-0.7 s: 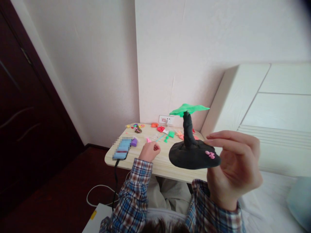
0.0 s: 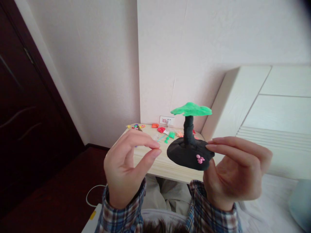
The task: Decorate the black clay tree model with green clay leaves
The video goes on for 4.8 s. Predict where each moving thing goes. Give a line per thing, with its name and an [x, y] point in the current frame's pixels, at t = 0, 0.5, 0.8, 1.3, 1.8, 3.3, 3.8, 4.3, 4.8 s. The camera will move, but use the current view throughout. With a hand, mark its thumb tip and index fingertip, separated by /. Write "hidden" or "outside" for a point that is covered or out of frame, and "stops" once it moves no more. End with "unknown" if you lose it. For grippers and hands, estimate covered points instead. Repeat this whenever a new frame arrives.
black clay tree model with green canopy: [190, 139] [202, 141] [212, 143] [210, 144] [207, 143] [205, 144] [204, 144] [202, 144] [200, 145]
left hand: [160, 146]/[160, 149] [181, 168]/[190, 171] [177, 162]/[184, 166] [175, 161]/[184, 166] [170, 157]/[174, 159] [182, 166]/[199, 160] [207, 174]/[203, 164] [189, 166]/[201, 168] [196, 168]/[203, 167]

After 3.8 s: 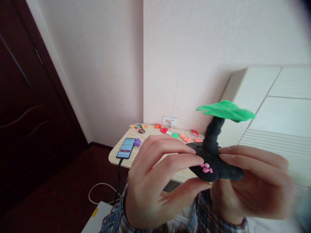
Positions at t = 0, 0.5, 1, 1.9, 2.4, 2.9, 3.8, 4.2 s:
black clay tree model with green canopy: [211, 146] [210, 146] [208, 147] [218, 160] [213, 159] [213, 158] [211, 157] [208, 156]
left hand: [215, 175]/[212, 166] [197, 167]/[209, 169] [204, 169]/[211, 168] [194, 166]/[206, 165] [196, 167]/[205, 167] [194, 166]/[205, 169] [195, 164]/[205, 166] [189, 164]/[202, 165]
right hand: [215, 157]/[221, 158] [212, 157]/[221, 157] [211, 159]/[221, 157] [239, 180]/[229, 172] [225, 169]/[225, 165] [225, 170]/[225, 166] [222, 170]/[222, 162] [226, 174]/[219, 162]

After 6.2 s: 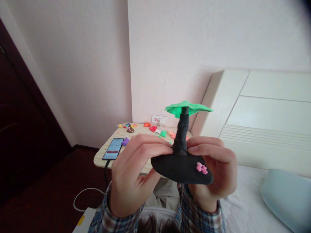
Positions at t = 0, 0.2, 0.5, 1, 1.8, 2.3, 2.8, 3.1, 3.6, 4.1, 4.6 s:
black clay tree model with green canopy: [181, 146] [181, 147] [180, 146] [181, 145] [171, 136] [175, 143] [177, 144] [177, 145] [174, 146] stops
left hand: [166, 155]/[173, 154] [164, 156]/[174, 155] [165, 155]/[175, 155] [165, 154]/[175, 153] [168, 150]/[166, 146] [157, 149]/[169, 154] [163, 153]/[173, 153] [173, 159]/[178, 157] [171, 155]/[178, 159] [171, 156]/[178, 158] [166, 153]/[176, 158]
right hand: [188, 159]/[189, 155] [190, 159]/[189, 155] [188, 158]/[190, 156] [189, 157]/[188, 154] [179, 150]/[181, 147] [188, 156]/[184, 150] [188, 156]/[186, 155] [189, 158]/[186, 156] [188, 160]/[181, 155] unknown

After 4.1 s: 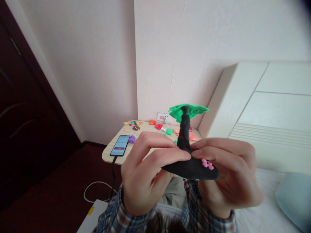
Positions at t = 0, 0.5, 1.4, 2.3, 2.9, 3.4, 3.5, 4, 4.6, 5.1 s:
black clay tree model with green canopy: [184, 144] [183, 145] [182, 146] [182, 145] [173, 135] [174, 140] [177, 140] [187, 144] stops
left hand: [181, 155]/[189, 157] [175, 151]/[187, 157] [183, 156]/[191, 161] [181, 155]/[191, 156] [166, 143]/[168, 135] [163, 146]/[169, 147] [165, 146]/[172, 147] [175, 150]/[181, 145] [176, 153]/[181, 151] [174, 153]/[181, 152]

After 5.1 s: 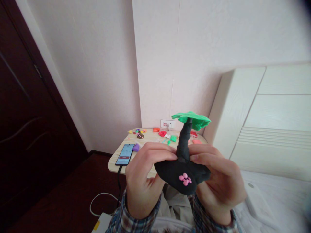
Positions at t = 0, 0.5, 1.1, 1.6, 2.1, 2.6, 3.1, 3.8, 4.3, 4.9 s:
black clay tree model with green canopy: [183, 155] [184, 156] [184, 157] [186, 156] [186, 157] [188, 164] [189, 167] [191, 167] [193, 168] [188, 168]
left hand: [174, 162]/[179, 161] [174, 162]/[177, 159] [176, 164]/[179, 163] [179, 167]/[181, 164] [176, 166]/[181, 164] [176, 165]/[182, 168] [182, 177]/[186, 171] [180, 172]/[182, 170] [183, 176]/[184, 170] [181, 175]/[182, 174]
right hand: [191, 170]/[193, 163] [189, 170]/[194, 164] [191, 171]/[196, 165] [195, 172]/[203, 167] [191, 173]/[198, 169] [189, 177]/[196, 172] [193, 179]/[200, 175] [201, 183]/[205, 177] [208, 184]/[203, 177] [201, 180]/[193, 179]

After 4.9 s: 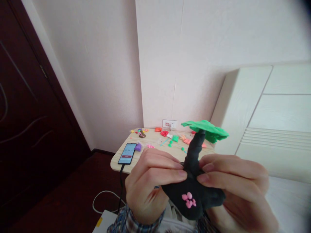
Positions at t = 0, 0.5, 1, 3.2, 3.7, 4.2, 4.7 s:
black clay tree model with green canopy: [192, 170] [189, 164] [190, 165] [160, 138] [160, 141] [170, 152] [173, 158]
left hand: [186, 176]/[186, 175] [181, 171]/[184, 173] [182, 172]/[188, 174] [157, 148]/[158, 149] [155, 147]/[156, 149] [166, 160]/[164, 155] [177, 186]/[164, 143]
right hand: [205, 181]/[198, 180] [205, 176]/[206, 174] [210, 184]/[202, 180] unknown

